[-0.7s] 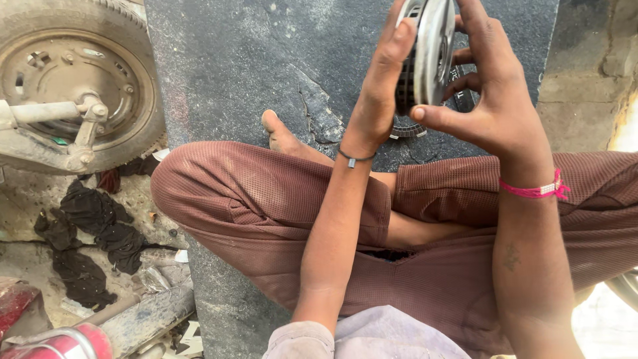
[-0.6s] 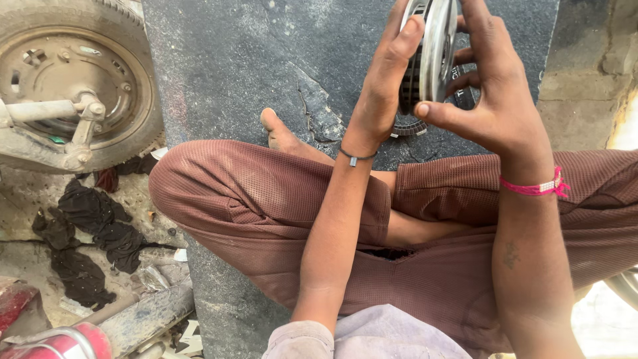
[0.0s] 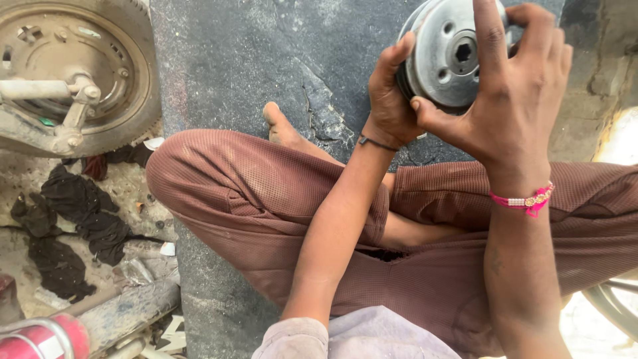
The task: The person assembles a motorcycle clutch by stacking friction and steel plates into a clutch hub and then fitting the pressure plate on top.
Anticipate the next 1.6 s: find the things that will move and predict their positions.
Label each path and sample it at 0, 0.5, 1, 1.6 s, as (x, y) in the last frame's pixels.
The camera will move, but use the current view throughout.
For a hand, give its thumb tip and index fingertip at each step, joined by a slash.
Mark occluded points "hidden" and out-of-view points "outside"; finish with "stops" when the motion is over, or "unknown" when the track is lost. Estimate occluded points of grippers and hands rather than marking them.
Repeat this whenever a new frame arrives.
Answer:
silver clutch hub and pressure plate assembly: (454, 52) (462, 53) (462, 56) (454, 65)
left hand: (398, 29)/(464, 20) (403, 29)/(464, 27) (459, 64)/outside (454, 62)/(470, 0)
right hand: (432, 108)/(492, 10) (428, 109)/(516, 7) (425, 120)/(492, 5) (425, 120)/(481, 19)

